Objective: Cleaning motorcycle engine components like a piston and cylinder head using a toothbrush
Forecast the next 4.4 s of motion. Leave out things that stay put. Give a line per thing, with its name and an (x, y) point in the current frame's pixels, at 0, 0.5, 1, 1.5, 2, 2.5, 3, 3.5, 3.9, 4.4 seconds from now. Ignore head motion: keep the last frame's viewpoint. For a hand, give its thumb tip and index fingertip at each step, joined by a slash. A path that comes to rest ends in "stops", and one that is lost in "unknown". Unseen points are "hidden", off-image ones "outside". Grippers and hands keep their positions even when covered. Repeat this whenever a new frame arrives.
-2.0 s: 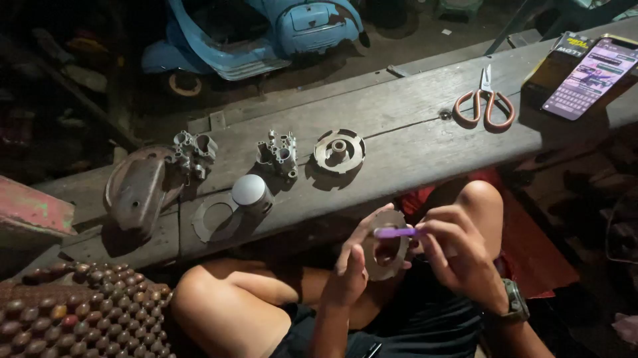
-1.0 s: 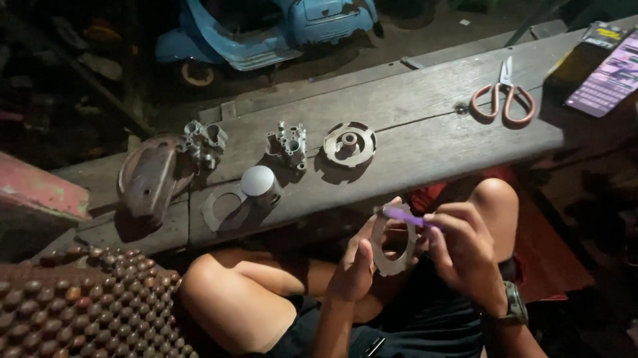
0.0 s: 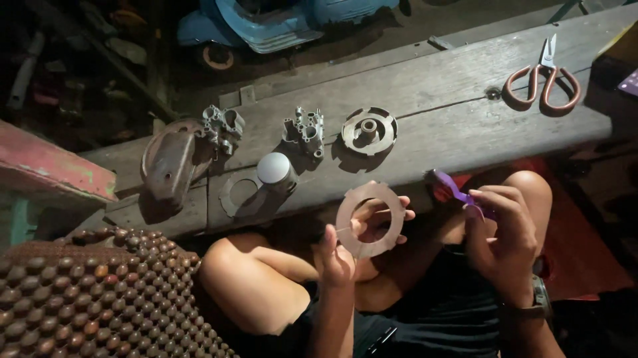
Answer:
purple toothbrush: (459, 195) (433, 210) (423, 208) (422, 206) (412, 211) (403, 216) (419, 200) (490, 138) (488, 141) (489, 151)
notched metal clutch plate ring: (370, 220) (381, 227) (355, 196) (359, 195) (371, 199) (365, 204) (372, 193) (380, 137) stops
left hand: (329, 234)/(348, 226) (375, 258)/(370, 184) (383, 223)/(331, 172) (385, 216)/(340, 172) (379, 232)/(354, 174) (379, 239)/(350, 176) (388, 223)/(355, 166) (389, 163)/(371, 98) (381, 161)/(375, 94) (380, 159)/(384, 100)
right hand: (471, 213)/(474, 194) (446, 223)/(447, 206) (433, 222)/(431, 204) (421, 215)/(418, 198) (383, 216)/(386, 211) (376, 215)/(383, 216) (396, 197)/(411, 204) (462, 139)/(457, 138) (458, 140)/(455, 137) (465, 144)/(458, 143)

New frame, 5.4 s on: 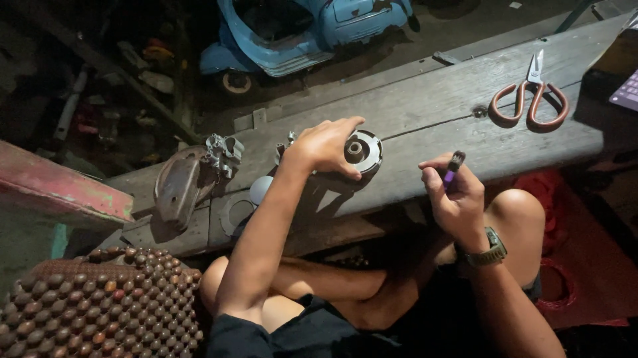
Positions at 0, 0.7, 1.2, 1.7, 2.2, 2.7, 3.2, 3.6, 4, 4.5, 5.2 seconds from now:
purple toothbrush: (450, 176) (451, 178) (458, 174) (449, 172) (438, 175) (438, 177) (454, 177) (461, 167) (448, 170) (377, 188) (366, 199)
notched metal clutch plate ring: (240, 215) (240, 215) (240, 215) (240, 215) (240, 215) (240, 214) (233, 217) (203, 220) (292, 214) (331, 210) (341, 221)
left hand: (358, 178)/(361, 120) (360, 179)/(366, 116) (350, 154)/(331, 86) (234, 211)/(194, 164) (248, 238)/(222, 183) (242, 239)/(227, 182) (238, 237)/(218, 182) (219, 240)/(182, 186) (265, 252)/(299, 179) (287, 216)/(347, 191) (305, 232)/(329, 193)
right hand: (426, 169)/(421, 168) (427, 169)/(423, 167) (436, 173)/(432, 164) (426, 174)/(423, 163) (419, 176)/(416, 165) (418, 178)/(416, 166) (434, 179)/(430, 165) (439, 173)/(438, 156) (441, 183)/(445, 150) (387, 197)/(380, 180) (378, 206)/(377, 194)

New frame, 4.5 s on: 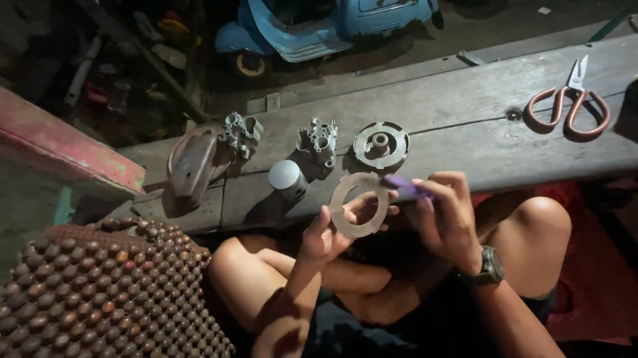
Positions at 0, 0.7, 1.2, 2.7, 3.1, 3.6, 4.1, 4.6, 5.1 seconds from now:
purple toothbrush: (412, 188) (400, 198) (380, 222) (413, 209) (407, 219) (411, 215) (392, 224) (399, 216) (406, 214)
notched metal clutch plate ring: (359, 205) (367, 218) (363, 232) (378, 238) (381, 240) (381, 244) (374, 247) (376, 249) (380, 246)
left hand: (319, 207)/(379, 188) (333, 225)/(359, 188) (329, 253)/(362, 202) (339, 253)/(386, 207) (352, 259)/(384, 211) (356, 266)/(382, 214) (346, 271)/(378, 210) (346, 272)/(382, 211) (352, 271)/(385, 210)
right hand: (421, 198)/(417, 180) (412, 206)/(412, 194) (405, 239)/(396, 215) (436, 231)/(429, 202) (426, 236)/(421, 213) (431, 232)/(425, 207) (413, 240)/(405, 217) (416, 225)/(411, 209) (421, 225)/(418, 206)

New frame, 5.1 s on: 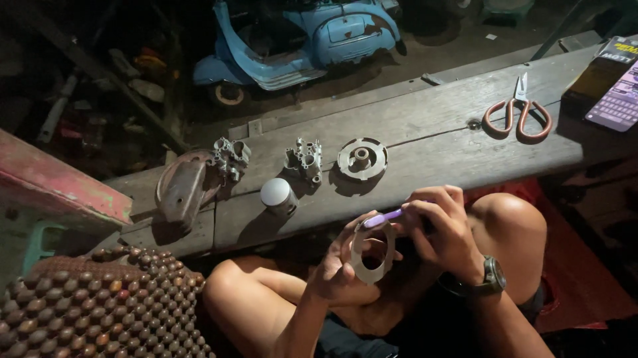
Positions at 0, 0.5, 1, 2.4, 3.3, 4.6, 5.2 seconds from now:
left hand: (350, 274)/(373, 213) (354, 270)/(375, 211) (357, 263)/(379, 211) (336, 255)/(370, 206) (344, 257)/(377, 213) (334, 255)/(367, 214) (338, 260)/(369, 214)

